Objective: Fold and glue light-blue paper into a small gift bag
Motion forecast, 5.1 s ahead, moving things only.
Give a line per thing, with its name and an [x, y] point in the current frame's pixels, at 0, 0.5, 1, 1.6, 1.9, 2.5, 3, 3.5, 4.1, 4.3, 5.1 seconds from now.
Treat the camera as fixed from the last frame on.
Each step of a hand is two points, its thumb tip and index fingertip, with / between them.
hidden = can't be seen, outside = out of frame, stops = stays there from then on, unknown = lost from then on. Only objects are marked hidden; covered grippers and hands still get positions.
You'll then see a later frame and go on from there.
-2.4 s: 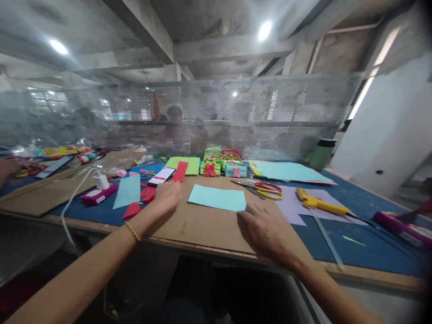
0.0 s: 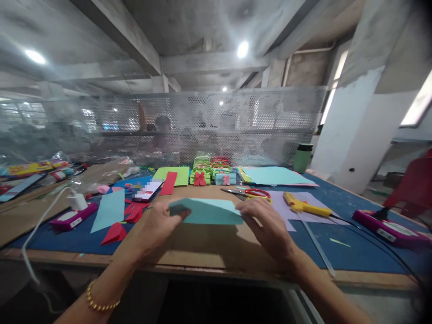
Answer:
light-blue folded paper sheet: [207, 212] [209, 237] [208, 232] [209, 231] [208, 233] [207, 234] [205, 236] [208, 232] [206, 228] [208, 231] [208, 231]
left hand: [189, 210]/[190, 208] [184, 261]/[194, 244] [184, 245]/[186, 251] [183, 243]/[185, 230] [183, 243]/[189, 237] [183, 247]/[185, 233] [183, 246]/[183, 234] [175, 244]/[178, 230] [171, 243]/[179, 224] [169, 242]/[179, 228] [170, 247]/[180, 240]
right hand: [243, 214]/[241, 216] [249, 267]/[235, 254] [243, 240]/[246, 253] [246, 235]/[243, 225] [246, 234]/[246, 231] [246, 233]/[248, 232] [247, 236]/[248, 237] [242, 240]/[247, 242] unknown

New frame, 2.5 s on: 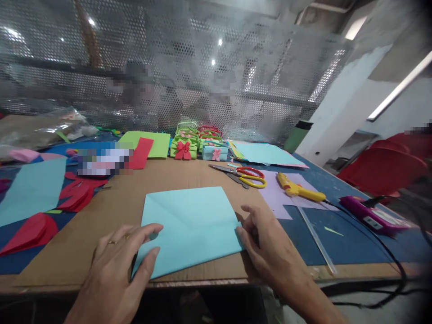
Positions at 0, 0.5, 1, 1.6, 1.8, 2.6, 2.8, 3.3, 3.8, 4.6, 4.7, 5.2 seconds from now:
left hand: [154, 249]/[159, 229] [154, 248]/[156, 229] [141, 247]/[146, 226] [134, 247]/[148, 218] [131, 246]/[148, 224] [134, 252]/[151, 240] [131, 254]/[148, 240] [132, 266]/[152, 249] [168, 282]/[151, 247] [185, 287]/[200, 237] [186, 291]/[200, 237] [185, 295]/[193, 236]
right hand: [242, 226]/[243, 223] [242, 228]/[242, 229] [235, 232]/[240, 233] unknown

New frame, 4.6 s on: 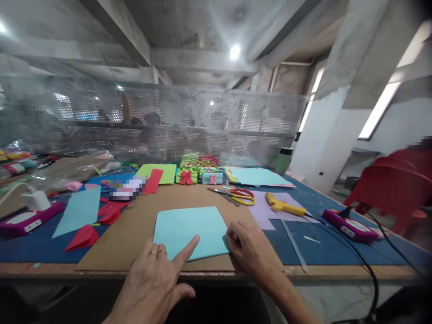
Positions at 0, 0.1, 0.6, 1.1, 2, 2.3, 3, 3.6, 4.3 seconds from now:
left hand: [187, 285]/[198, 237] [188, 289]/[198, 240] [187, 293]/[194, 242] [206, 288]/[205, 239] [210, 275]/[209, 238] [214, 277]/[208, 236] [209, 286]/[198, 239] [175, 292]/[173, 252] [162, 259]/[172, 251]
right hand: [232, 235]/[231, 240] [233, 235]/[231, 240] [232, 235]/[231, 241] [231, 235]/[230, 240] [214, 274]/[209, 246] [216, 273]/[209, 247] [215, 271]/[209, 249] [215, 271]/[209, 251] [207, 273]/[208, 252]

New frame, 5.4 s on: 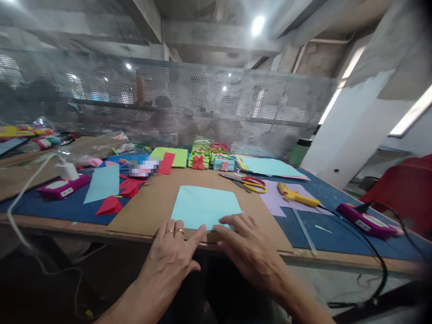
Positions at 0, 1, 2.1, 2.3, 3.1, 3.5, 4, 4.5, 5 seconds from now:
left hand: [194, 264]/[204, 226] [189, 262]/[202, 226] [187, 257]/[202, 226] [183, 253]/[202, 228] [199, 227]/[190, 226] [215, 229]/[200, 234] [201, 231]/[190, 229] [170, 227]/[158, 226] [208, 257]/[211, 224]
right hand: [224, 242]/[217, 235] [238, 222]/[245, 235] [241, 232]/[257, 239] [260, 229]/[271, 234] [226, 234]/[229, 233] stops

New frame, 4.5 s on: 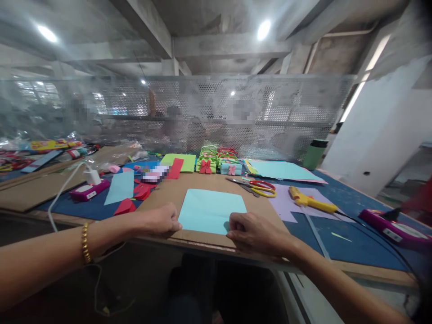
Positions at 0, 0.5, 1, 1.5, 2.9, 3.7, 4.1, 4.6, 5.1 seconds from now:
light-blue folded paper sheet: [213, 212] [213, 210] [211, 212] [211, 212] [222, 223] [221, 216] stops
left hand: [177, 227]/[167, 226] [214, 258]/[216, 226] [194, 248]/[184, 218] [224, 272]/[226, 224] [192, 230]/[199, 228] [197, 216]/[196, 224] [194, 219]/[194, 222] [195, 218]/[195, 222] [194, 219]/[197, 207]
right hand: [230, 234]/[236, 235] [230, 235]/[235, 235] [231, 236]/[235, 236] [238, 234]/[243, 235] [247, 260]/[236, 228] [253, 211]/[263, 224] [256, 217]/[259, 224] [259, 220]/[261, 226] [256, 218]/[254, 213]

